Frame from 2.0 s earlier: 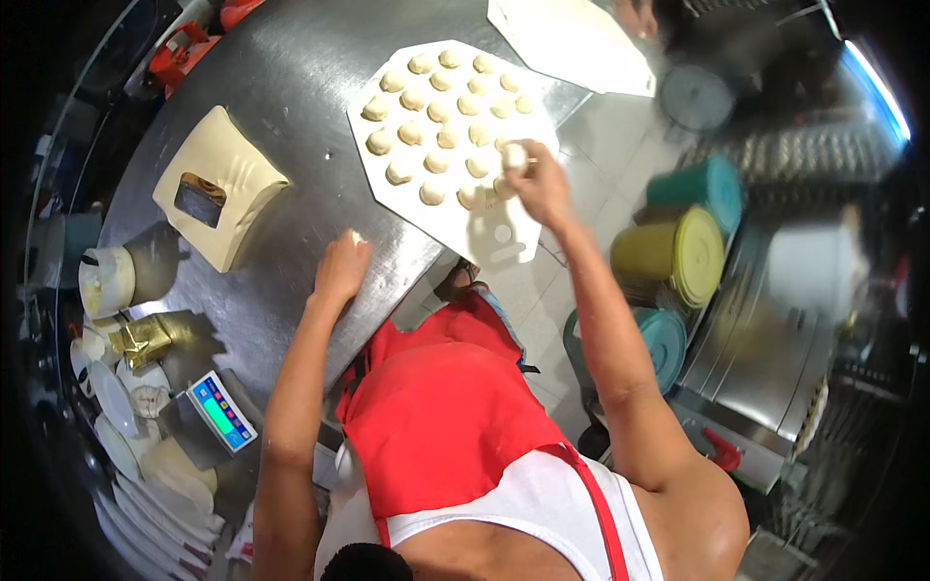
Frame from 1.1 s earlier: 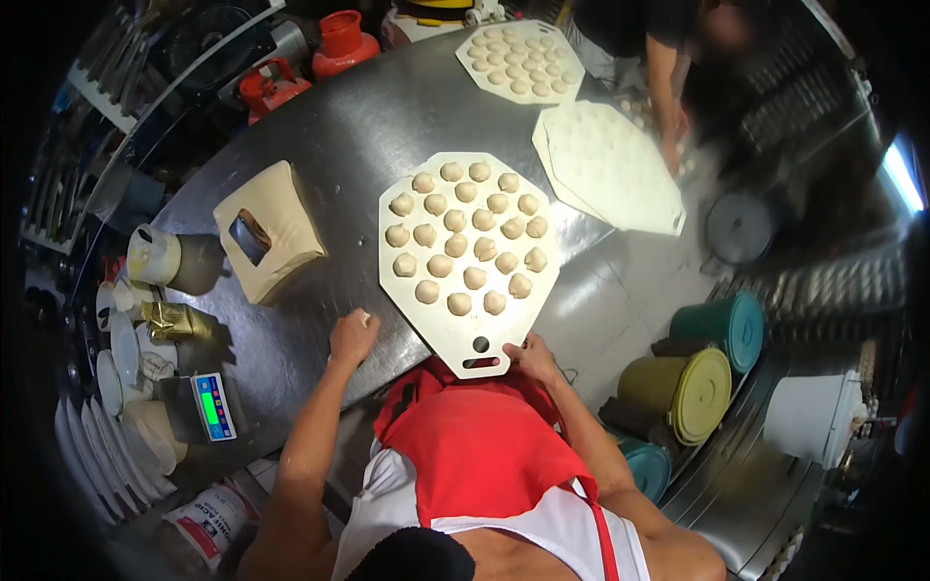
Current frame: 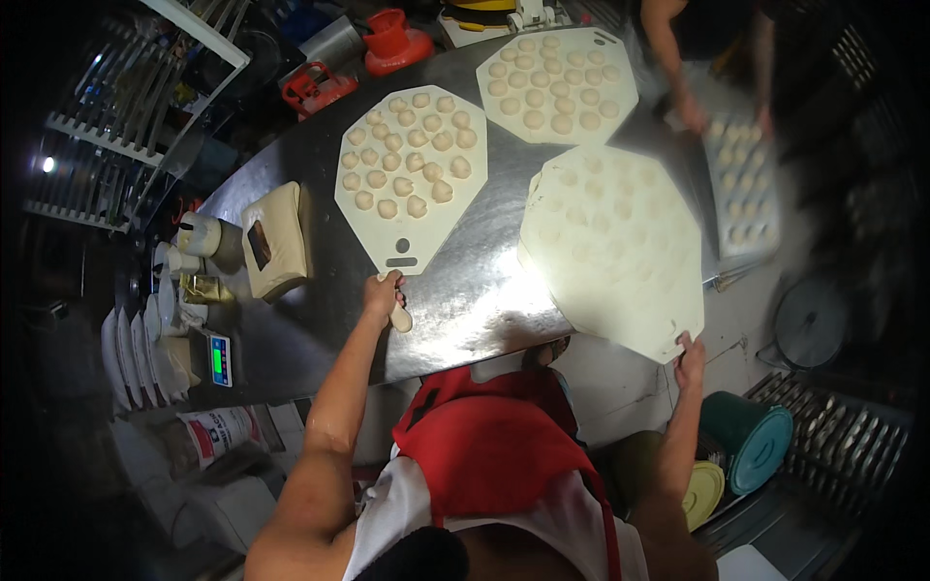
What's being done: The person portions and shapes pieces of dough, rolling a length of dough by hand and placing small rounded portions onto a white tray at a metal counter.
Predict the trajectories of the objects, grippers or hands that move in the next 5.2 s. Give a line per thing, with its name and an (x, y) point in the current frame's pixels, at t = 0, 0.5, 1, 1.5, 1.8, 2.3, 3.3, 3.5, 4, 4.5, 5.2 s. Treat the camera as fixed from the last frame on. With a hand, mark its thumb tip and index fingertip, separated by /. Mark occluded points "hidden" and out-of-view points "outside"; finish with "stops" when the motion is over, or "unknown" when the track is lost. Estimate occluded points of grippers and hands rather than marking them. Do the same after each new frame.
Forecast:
white octagonal tray: (411, 174) (408, 172) (410, 157) (416, 108) (403, 114) stops
stacked white octagonal trays: (613, 247) (591, 328) (518, 360) (498, 325) (455, 297) (450, 295) (414, 318) stops
short dough piece: (400, 315) (399, 276) (407, 247) (388, 221) (327, 307) (369, 339) (279, 331) (277, 331) (326, 323) (354, 331) (301, 330)
small dough ball: hidden hidden hidden hidden hidden hidden hidden hidden (307, 319) (406, 261) (412, 235)
left hand: (400, 271)/(401, 279) (406, 277)/(400, 267) (420, 252)/(408, 241) (416, 187)/(404, 175) (354, 267)/(343, 265) (376, 312)/(363, 303) (290, 341)/(268, 286) (296, 355)/(305, 344) (328, 337)/(330, 328) (350, 326)/(358, 310) (309, 341)/(319, 342)
right hand: (686, 330)/(680, 334) (594, 438)/(591, 436) (539, 472)/(542, 465) (540, 439)/(551, 430) (527, 403)/(533, 408) (509, 272)/(525, 242) (274, 343)/(279, 317) (256, 341)/(256, 321) (296, 317)/(311, 323) (403, 269)/(410, 257) (290, 311)/(302, 312)

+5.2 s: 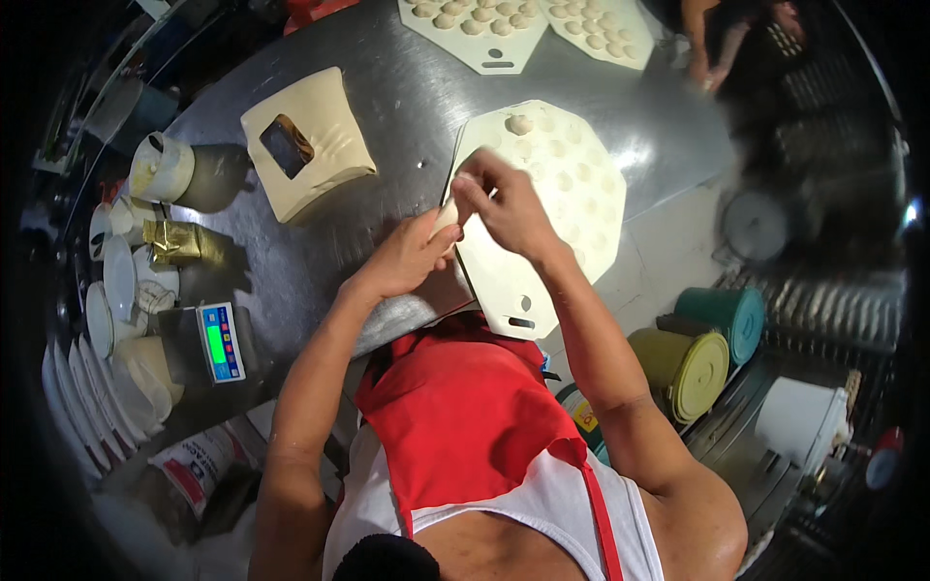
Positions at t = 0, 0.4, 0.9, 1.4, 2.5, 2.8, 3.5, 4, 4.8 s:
metal dough scraper: (286, 145) (286, 145) (286, 145) (286, 145) (286, 145) (286, 145) (290, 151) (256, 101) (305, 144)
short dough piece: (448, 218) (439, 232) (432, 243) (464, 203) hidden hidden hidden hidden hidden
small dough ball: hidden (445, 215) (544, 127) (556, 114) stops
left hand: (458, 233)/(454, 239) (456, 218)/(447, 213) (439, 254)/(428, 231) (456, 228)/(453, 241) (482, 257)/(473, 251) (477, 263)/(459, 250) (269, 140)/(261, 131) (275, 124)/(272, 116) (226, 203)/(218, 181)
right hand: (454, 183)/(463, 187) (413, 219)/(426, 215) (547, 132)/(554, 120) (462, 200)/(463, 193) (577, 135)/(575, 125) (500, 127)/(502, 117) (293, 156)/(305, 133) (259, 109)/(251, 79) (295, 143)/(297, 105)

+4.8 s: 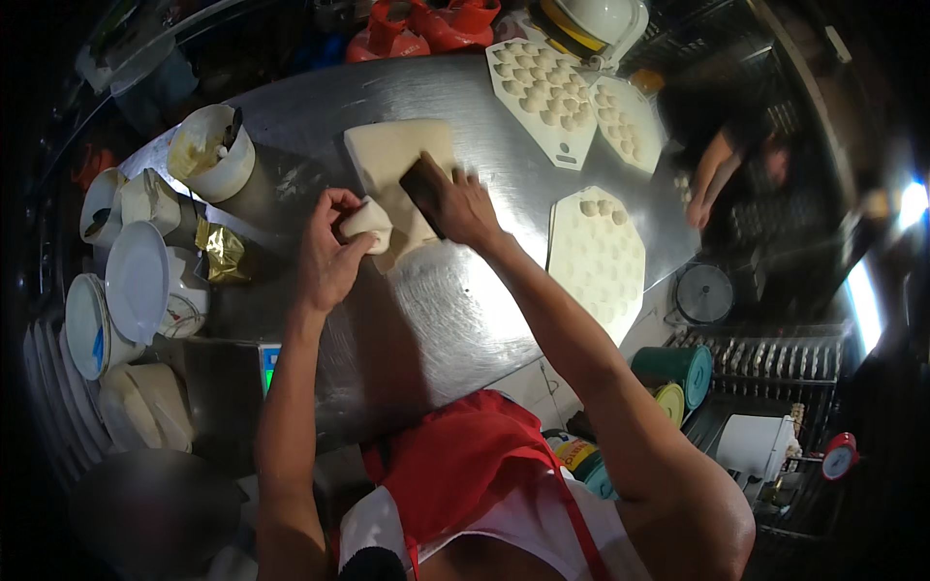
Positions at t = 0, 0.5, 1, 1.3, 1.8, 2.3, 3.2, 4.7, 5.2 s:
metal dough scraper: (426, 192) (438, 174) stops
long dough strip: (369, 228) (441, 338) (461, 331) (450, 296) (468, 346) (448, 289) (448, 310) (566, 303) (451, 341)
left hand: (370, 233)/(359, 204) (370, 373)/(331, 316) (436, 353)/(421, 326) (401, 250)/(364, 228) (443, 390)/(420, 366) (404, 284)/(359, 264) (417, 353)/(384, 330) (576, 304)/(559, 309) (558, 284)/(544, 271)
right hand: (425, 189)/(433, 150) (518, 314)/(507, 317) (446, 353)/(447, 312) (421, 278)/(443, 232) (483, 372)/(481, 340) (469, 228)/(495, 191) (483, 275)/(492, 233) (594, 274)/(586, 265) (576, 289)/(578, 288)

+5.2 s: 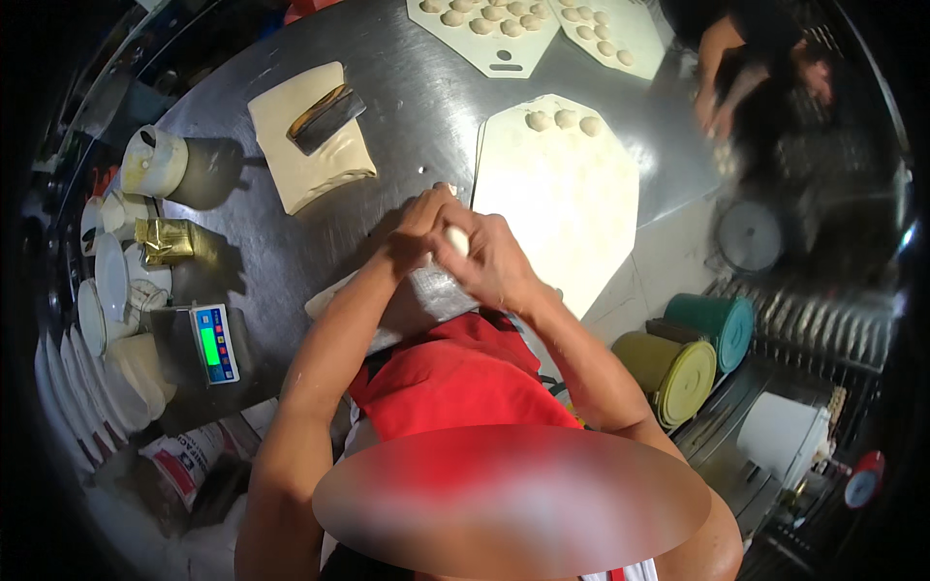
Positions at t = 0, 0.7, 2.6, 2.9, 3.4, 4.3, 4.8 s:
long dough strip: (334, 295) (352, 283) (354, 285) (452, 211) (461, 213) (455, 222) (450, 242)
small dough ball: (456, 240) (519, 136) stops
small dough ball: hidden (449, 202) (505, 167) stops
small dough ball: hidden hidden (516, 189) (554, 146) stops
left hand: (470, 218)/(460, 203) (454, 211)/(441, 181) (481, 207)/(468, 200) (458, 214)/(453, 190) (461, 230)/(453, 222) (464, 219)/(460, 187) (491, 229)/(481, 228)
right hand: (438, 226)/(452, 223) (457, 210)/(452, 194) (494, 198)/(504, 193) (546, 155)/(557, 145) (475, 198)/(480, 191) (525, 182)/(532, 171) (485, 204)/(502, 206)

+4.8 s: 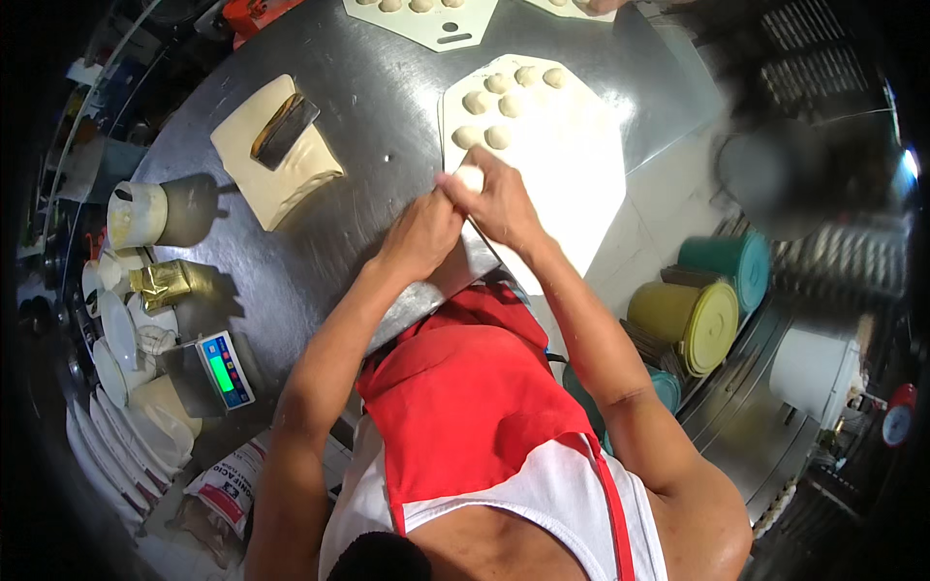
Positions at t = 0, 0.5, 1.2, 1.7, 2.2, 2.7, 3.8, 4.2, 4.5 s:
long dough strip: (426, 225) (426, 246) (437, 234) (445, 225) (451, 181) hidden (492, 193) (490, 202) (488, 209)
small dough ball: (469, 179) (530, 135) (533, 127) stops
small dough ball: hidden hidden (462, 178) (533, 136) (546, 97) stops
small dough ball: hidden hidden hidden hidden hidden (500, 166) (560, 127) stops
small dough ball: hidden hidden hidden hidden hidden hidden hidden (534, 178) (578, 115)
left hand: (462, 203)/(453, 204) (461, 188)/(447, 166) (457, 205)/(454, 206) (465, 172)/(455, 162) (457, 187)/(442, 152) (492, 199)/(485, 197) (496, 209)/(493, 205) (507, 196)/(496, 183) (494, 191)/(486, 173)
right hand: (445, 178)/(467, 177) (525, 144)/(531, 129) (445, 185)/(465, 178) (511, 142)/(510, 128) (477, 155)/(481, 145) (484, 165)/(492, 161) (499, 178)/(507, 174) (508, 174)/(515, 181) (576, 126)/(575, 112)

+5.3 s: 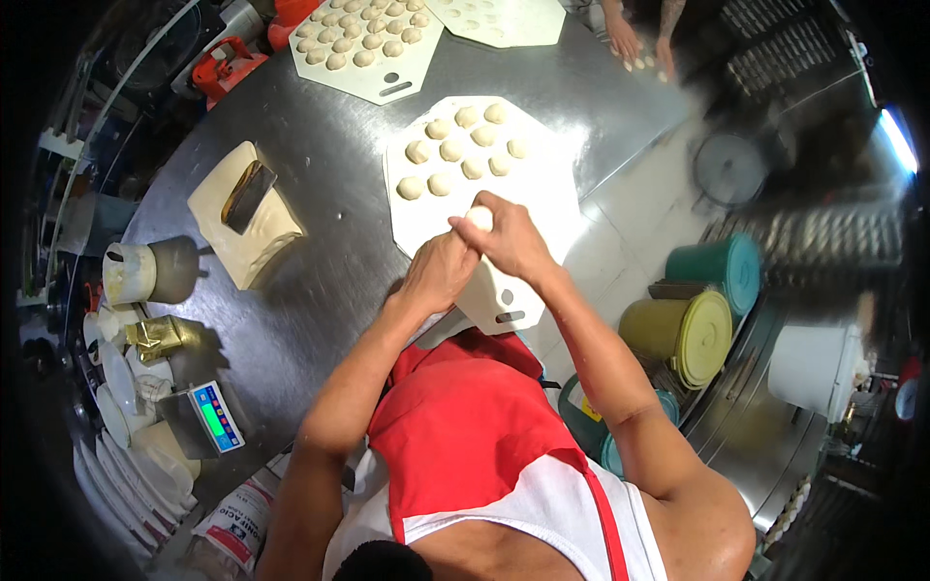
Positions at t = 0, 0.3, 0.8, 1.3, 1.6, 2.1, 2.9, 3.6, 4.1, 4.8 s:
stacked white octagonal trays: (482, 203) (482, 203) (482, 203) (482, 203) (482, 203) (482, 203) (482, 203) (451, 221) (480, 176) (493, 158)
white octagonal tray: (497, 19) (497, 19) (497, 19) (497, 19) (497, 19) (497, 19) (497, 19) (497, 19) (641, 119) (599, 208)
small dough ball: (480, 219) (431, 250) (523, 124) stops
small dough ball: hidden hidden hidden (471, 207) (432, 255) (547, 144) stops
small dough ball: hidden hidden hidden hidden hidden hidden (450, 272) (567, 104) stops
left hand: (473, 241)/(467, 246) (465, 231)/(459, 227) (457, 214)/(442, 189) (463, 233)/(453, 236) (455, 229)/(445, 225) (462, 227)/(449, 198) (444, 269)/(442, 260) (445, 332)/(452, 340) (452, 258)/(473, 269) (500, 239)/(516, 262)
right hand: (458, 218)/(472, 214) (427, 243)/(431, 230) (514, 131)/(513, 132) (444, 208)/(464, 212) (435, 236)/(440, 232) (531, 157)/(543, 151) (415, 266)/(425, 257) (618, 163)/(637, 155) (683, 181)/(678, 178) (597, 242)/(578, 244)

